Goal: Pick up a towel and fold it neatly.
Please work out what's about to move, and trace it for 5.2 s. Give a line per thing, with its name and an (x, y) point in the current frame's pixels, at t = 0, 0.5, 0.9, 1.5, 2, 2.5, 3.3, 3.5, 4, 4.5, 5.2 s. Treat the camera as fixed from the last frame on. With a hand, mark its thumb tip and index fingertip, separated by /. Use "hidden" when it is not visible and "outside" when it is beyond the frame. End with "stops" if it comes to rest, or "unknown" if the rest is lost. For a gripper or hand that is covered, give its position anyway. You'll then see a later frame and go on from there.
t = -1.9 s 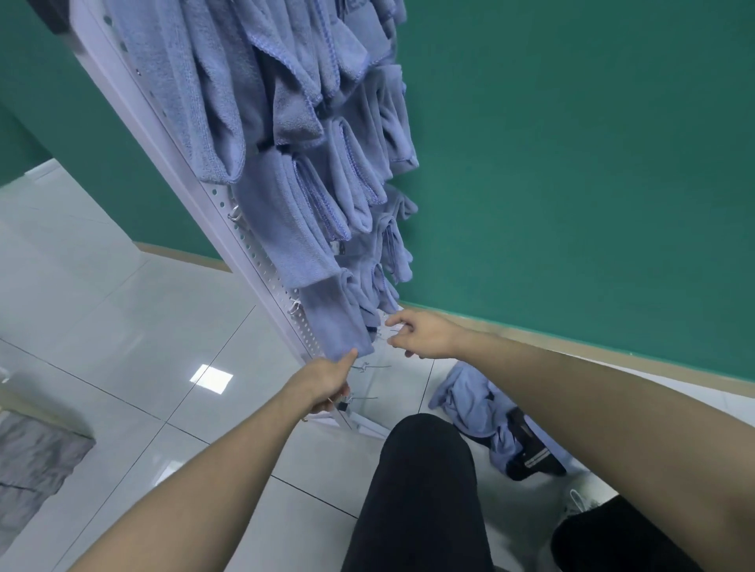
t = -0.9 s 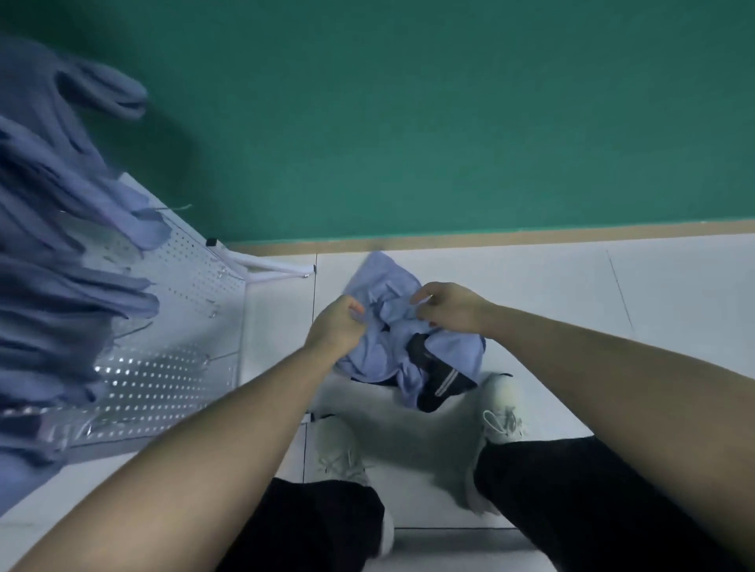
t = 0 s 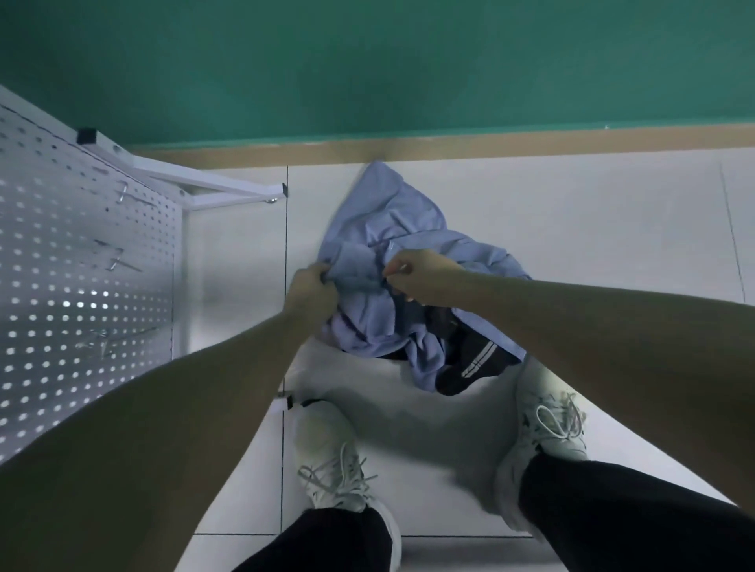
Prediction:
blue microfiber towel: (360, 292) (344, 244) (284, 243) (291, 380) (416, 344) (349, 440) (408, 478) (400, 466) (417, 561) (414, 562) (373, 532)
left hand: (323, 282)/(335, 278) (277, 172)/(302, 170) (104, 165)/(106, 132) (241, 275)/(192, 197) (102, 230)/(77, 304) unknown
right hand: (398, 275)/(392, 285) (406, 207)/(410, 136) (377, 156)/(368, 106) outside outside outside/(521, 47) (346, 90)/(348, 88) (356, 54)/(351, 97) (316, 123)/(323, 171) (309, 91)/(273, 143) (388, 186)/outside

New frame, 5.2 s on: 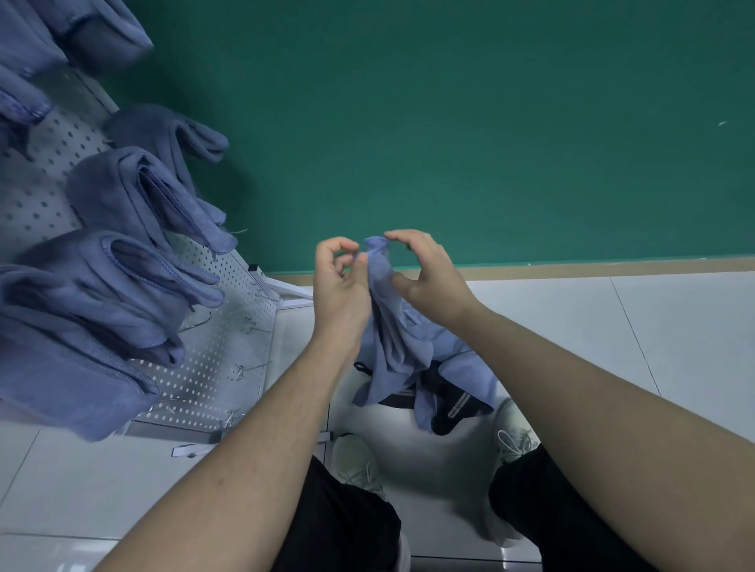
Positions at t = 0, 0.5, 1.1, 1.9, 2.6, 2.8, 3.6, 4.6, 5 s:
blue microfiber towel: (389, 330) (391, 306) (437, 269) (454, 352) (563, 372) (531, 380) (541, 363) (507, 408) (471, 359)
left hand: (360, 258)/(356, 248) (349, 232)/(363, 223) (270, 131)/(313, 103) (244, 58)/(227, 58) (472, 176)/(478, 143) (468, 137)/(480, 114) (374, 255)/(422, 248) (347, 223)/(394, 257) (388, 224)/(410, 194)
right hand: (393, 276)/(386, 240) (431, 253)/(447, 255) (510, 95)/(584, 70) outside outside outside/(535, 66) (560, 97)/(551, 145) (566, 163)/(597, 233) (592, 209)/(536, 127)

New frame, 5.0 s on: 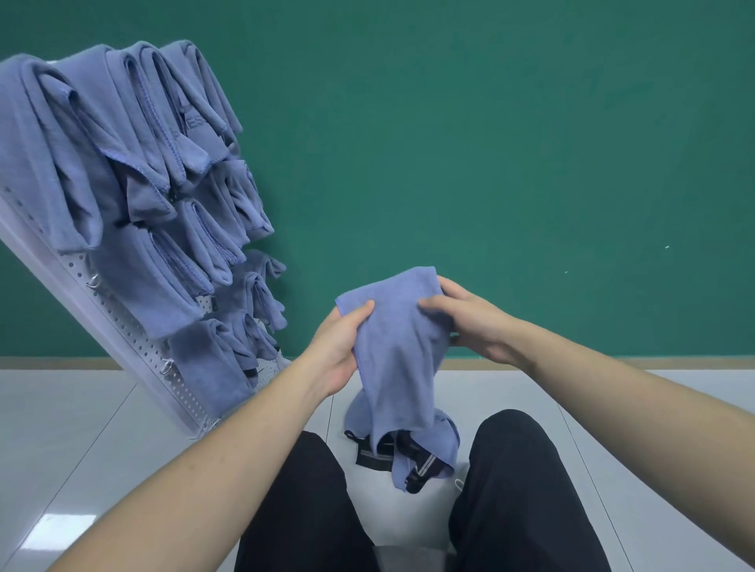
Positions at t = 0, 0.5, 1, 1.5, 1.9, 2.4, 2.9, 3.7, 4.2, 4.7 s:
blue microfiber towel: (396, 344) (405, 374) (403, 369) (402, 375) (400, 381) (399, 359) (399, 379) (398, 358) (395, 360) (398, 376)
left hand: (374, 305)/(380, 298) (366, 331)/(376, 329) (375, 335)/(373, 315) (375, 349)/(380, 325) (368, 345)/(378, 337) (368, 311)/(367, 317) (362, 306)/(360, 310) (378, 318)/(376, 317) (383, 318)/(385, 343) (382, 313)/(393, 310)
right hand: (419, 302)/(408, 284) (422, 312)/(428, 316) (432, 300)/(414, 298) (418, 327)/(414, 310) (428, 346)/(420, 336) (429, 298)/(428, 309) (400, 317)/(416, 307) (415, 318)/(432, 324) (389, 316)/(403, 332) (398, 324)/(384, 318)

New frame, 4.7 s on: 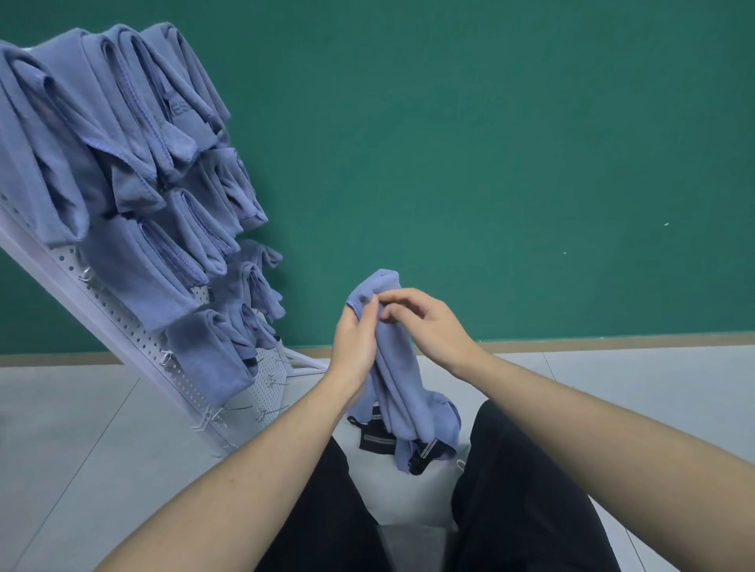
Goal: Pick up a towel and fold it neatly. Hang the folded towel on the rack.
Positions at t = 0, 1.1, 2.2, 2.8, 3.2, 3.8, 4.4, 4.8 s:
blue microfiber towel: (395, 360) (390, 359) (328, 347) (291, 313) (286, 324) stops
left hand: (378, 298)/(388, 295) (332, 350)/(323, 340) (315, 332)/(324, 326) unknown
right hand: (393, 308)/(379, 303) (390, 349)/(386, 342) (341, 334)/(330, 319) (304, 299)/(289, 289) (287, 307)/(277, 308) (296, 329)/(296, 328) (400, 357)/(394, 358) (418, 381)/(413, 376)

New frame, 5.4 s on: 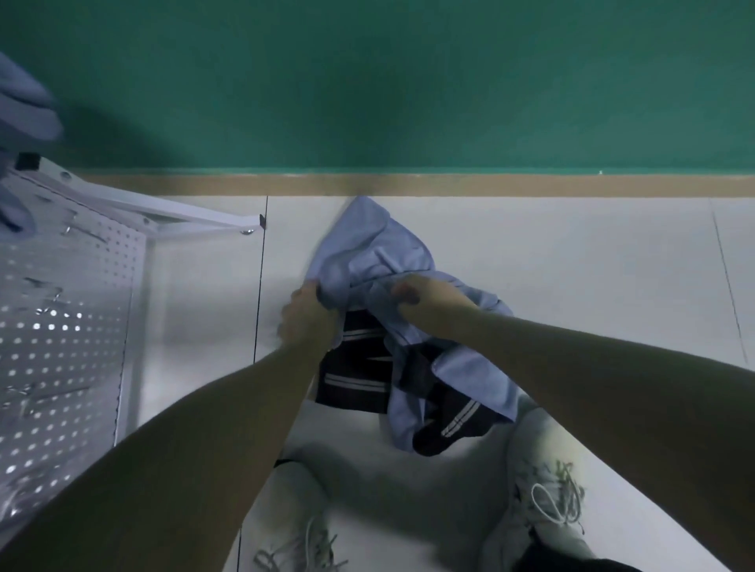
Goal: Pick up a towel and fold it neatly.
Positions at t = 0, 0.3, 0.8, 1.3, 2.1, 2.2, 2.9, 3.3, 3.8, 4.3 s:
blue yoga fitness towel: (368, 269) (367, 269) (393, 288) (410, 278) hidden hidden hidden hidden hidden hidden
left hand: (336, 302)/(324, 296) (327, 282)/(324, 292) (310, 196)/(332, 190) unknown
right hand: (406, 301)/(397, 296) (403, 291)/(390, 281) (426, 219)/(410, 223) unknown

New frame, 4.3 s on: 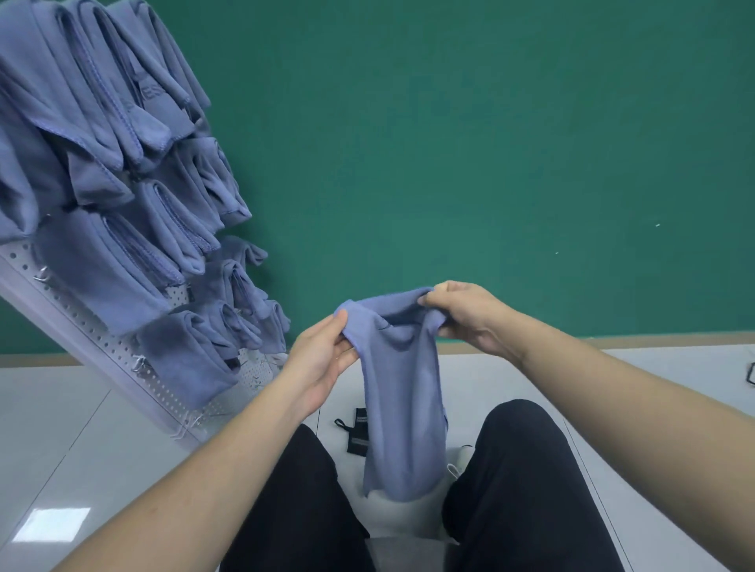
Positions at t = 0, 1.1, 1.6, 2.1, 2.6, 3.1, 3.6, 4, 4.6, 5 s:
blue yoga fitness towel: (401, 383) (398, 423) (398, 416) (391, 413) (399, 399) (395, 378) (411, 382) (400, 396) (410, 406) (388, 389)
left hand: (346, 314)/(363, 313) (380, 350)/(393, 336) (387, 342)/(394, 346) (383, 328)/(385, 335) (360, 308)/(359, 321) (337, 271)/(334, 281) (376, 336)/(385, 322) (349, 302)/(354, 299) (374, 347)/(381, 338) (346, 312)/(354, 310)
right hand: (421, 306)/(438, 302) (402, 348)/(398, 332) (398, 359)/(405, 345) (411, 365)/(423, 358) (434, 328)/(464, 322) (434, 274)/(427, 280) (430, 272)/(421, 291) (421, 324)/(425, 341) (425, 302)/(418, 318) (418, 341)/(418, 353)

